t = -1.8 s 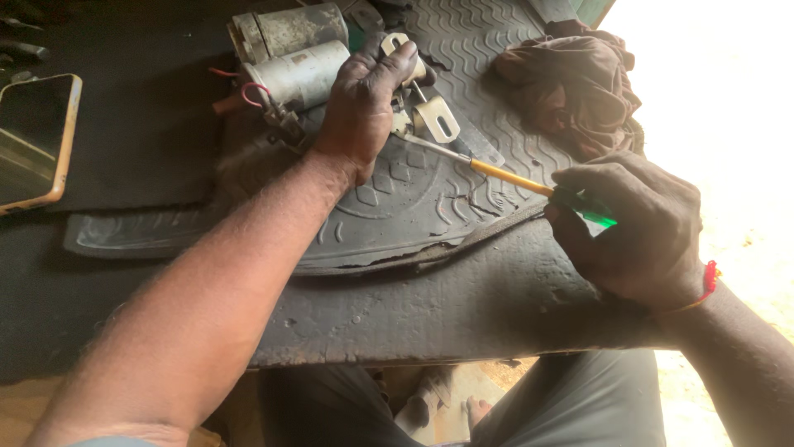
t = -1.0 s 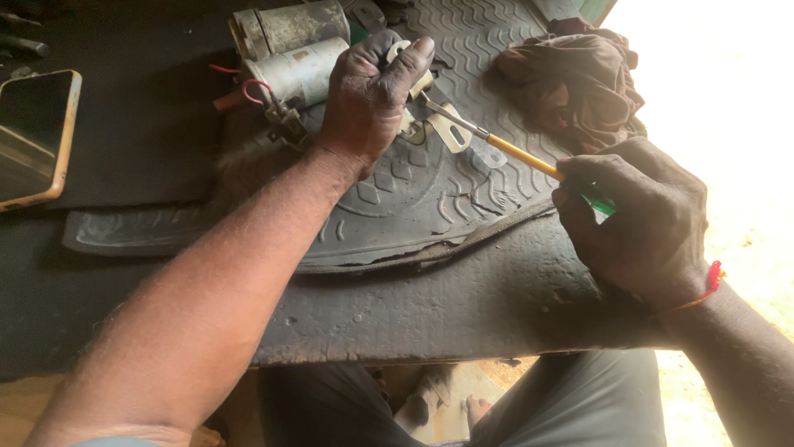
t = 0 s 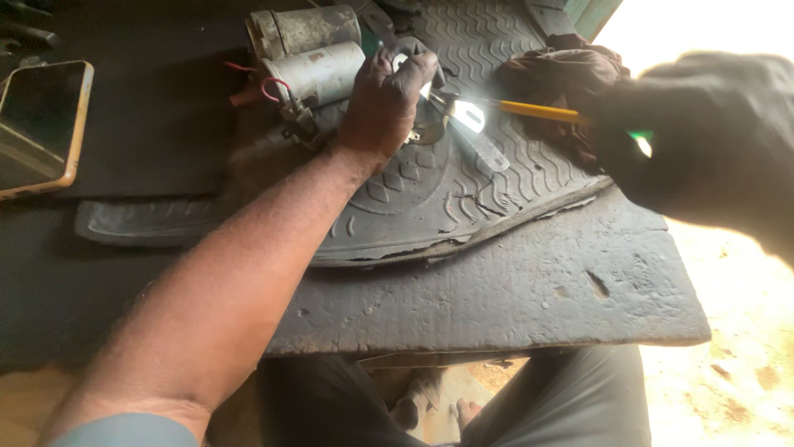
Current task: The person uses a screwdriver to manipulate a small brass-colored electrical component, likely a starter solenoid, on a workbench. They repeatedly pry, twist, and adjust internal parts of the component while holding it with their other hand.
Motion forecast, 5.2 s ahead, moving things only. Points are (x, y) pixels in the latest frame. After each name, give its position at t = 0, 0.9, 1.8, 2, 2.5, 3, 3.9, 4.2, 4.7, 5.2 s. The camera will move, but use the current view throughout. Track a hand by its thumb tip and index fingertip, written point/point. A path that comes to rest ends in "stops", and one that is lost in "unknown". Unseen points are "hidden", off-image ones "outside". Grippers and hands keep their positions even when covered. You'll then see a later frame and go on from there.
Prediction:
screwdriver with green handle and yellow shaft: (564, 115) (534, 129) (540, 117) (528, 130) (520, 172) (547, 103) (465, 73) stops
brass-colored ring clamp bracket: (433, 109) (427, 112) (420, 109) (426, 115) (438, 122) (428, 106) (451, 108) (469, 104) (464, 49) (451, 49)
left hand: (434, 68)/(432, 71) (402, 47)/(419, 49) (387, 43)/(411, 50) (402, 46)/(420, 50) (441, 70)/(438, 110) (406, 29)/(432, 86) (411, 37)/(442, 77) (443, 69)/(445, 98) (416, 59)/(426, 86) (419, 48)/(433, 68)
right hand: (596, 121)/(592, 131) (537, 138)/(533, 132) (527, 118)/(511, 94) (542, 146)/(544, 143) (526, 190)/(535, 185) (547, 126)/(550, 111) (485, 94)/(480, 84) (506, 97)/(489, 84) (485, 101)/(488, 79) (477, 87)/(479, 77)

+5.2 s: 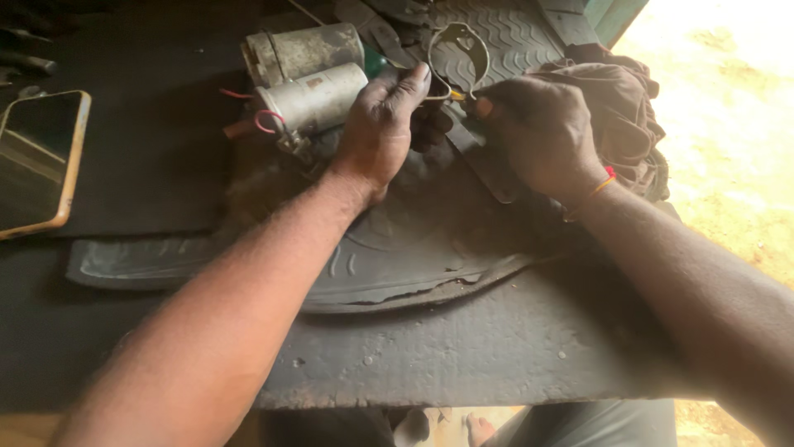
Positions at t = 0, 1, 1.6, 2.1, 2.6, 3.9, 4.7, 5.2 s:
brass-colored ring clamp bracket: (457, 65) (460, 72) (463, 73) (464, 76) (470, 85) (471, 98) (489, 112) (478, 107)
left hand: (421, 65)/(437, 85) (432, 105)/(443, 99) (428, 103)/(449, 96) (427, 101)/(442, 97) (432, 115)/(453, 109) (455, 130)/(480, 118) (487, 174)/(483, 147) (479, 164)/(484, 126)
right hand: (485, 104)/(487, 93) (484, 119)/(483, 103) (483, 125)/(484, 108) (491, 115)/(476, 106) (489, 120)/(471, 105) (467, 121)/(485, 36) (478, 114)/(502, 56) (470, 132)/(489, 56)

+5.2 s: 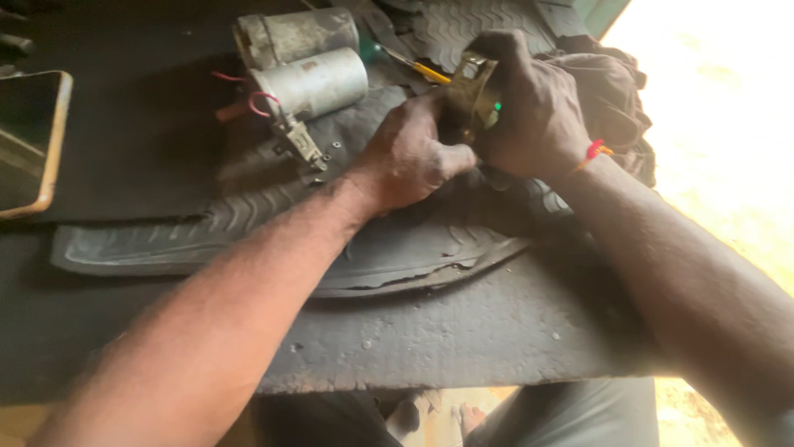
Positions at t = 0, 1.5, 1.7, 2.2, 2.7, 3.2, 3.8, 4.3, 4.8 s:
brass-colored ring clamp bracket: (471, 96) (495, 100) (484, 115) (476, 138) (470, 153) (476, 148) (468, 149) (449, 147) (447, 140)
left hand: (472, 154)/(477, 115) (432, 59)/(466, 106) (431, 64)/(480, 105) (454, 96)/(484, 127) (469, 124)/(480, 139) (485, 120)/(484, 140) (481, 198)/(469, 108) (464, 196)/(446, 84) (456, 179)/(424, 90)
right hand: (462, 121)/(483, 43) (534, 53)/(487, 74) (535, 73)/(503, 105) (507, 85)/(476, 128) (487, 105)/(472, 134) (501, 104)/(483, 128) (475, 200)/(480, 124) (462, 188)/(459, 94) (459, 181)/(466, 94)

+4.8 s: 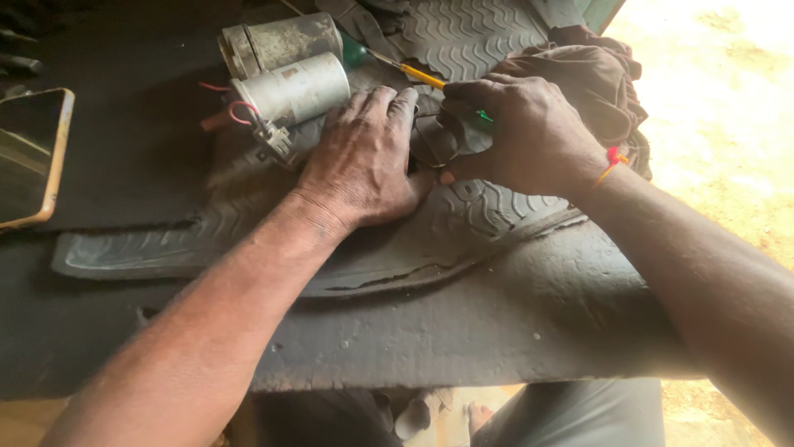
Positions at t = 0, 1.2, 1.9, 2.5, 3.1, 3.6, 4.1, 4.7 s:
screwdriver with green handle and yellow shaft: (437, 83) (437, 83) (437, 83) (437, 83) (437, 83) (437, 83) (457, 91) (588, 26)
brass-colored ring clamp bracket: (433, 137) (444, 124) (428, 131) (418, 129) (420, 119) (410, 86) (399, 81) (409, 113)
left hand: (445, 176)/(407, 87) (436, 144)/(444, 38) (407, 104)/(420, 98) (404, 103)/(411, 95) (411, 88)/(419, 97) (435, 107)/(391, 68) (415, 99)/(382, 83) (414, 97)/(426, 112)
right hand: (447, 178)/(450, 88) (468, 104)/(470, 83) (451, 119)/(453, 94) (450, 117)/(456, 85) (455, 99)/(464, 89) (478, 89)/(489, 85) (483, 116)/(489, 104) (642, 33)/(642, 20)

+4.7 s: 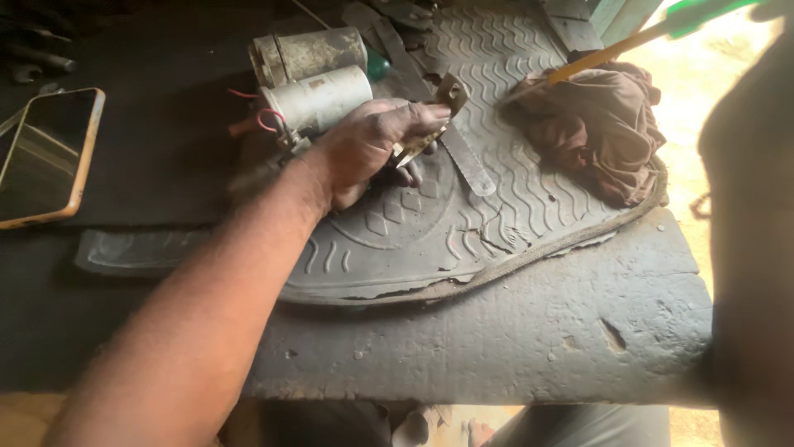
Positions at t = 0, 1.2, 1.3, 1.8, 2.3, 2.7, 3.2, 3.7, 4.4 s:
screwdriver with green handle and yellow shaft: (608, 53) (630, 64) (649, 56) (602, 70) (596, 72) (603, 75) hidden hidden (605, 83)
left hand: (434, 112)/(444, 126) (463, 143)/(417, 142) (457, 136)/(420, 143) stops
right hand: (658, 59)/(659, 47) (649, 50)/(656, 40) (642, 69)/(662, 40) (602, 74)/(630, 48) (612, 93)/(614, 52) (617, 91)/(621, 62) (621, 82)/(628, 54) (619, 89)/(639, 58) (611, 93)/(629, 86)

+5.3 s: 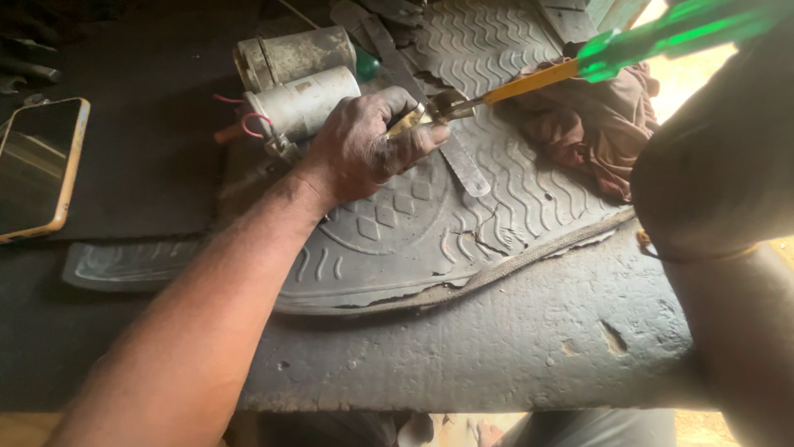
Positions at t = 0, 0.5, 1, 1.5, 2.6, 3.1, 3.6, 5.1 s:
screwdriver with green handle and yellow shaft: (568, 70) (560, 78) (562, 79) (565, 75) (536, 20) outside outside outside
left hand: (446, 134)/(416, 138) (448, 132)/(424, 132) (450, 137)/(413, 130) (450, 132)/(408, 117) (428, 88)/(421, 129) (412, 76)/(427, 112) stops
right hand: (658, 112)/(663, 90) (664, 110)/(666, 81) (661, 109)/(666, 70) (671, 105)/(674, 57) (562, 1)/outside unknown

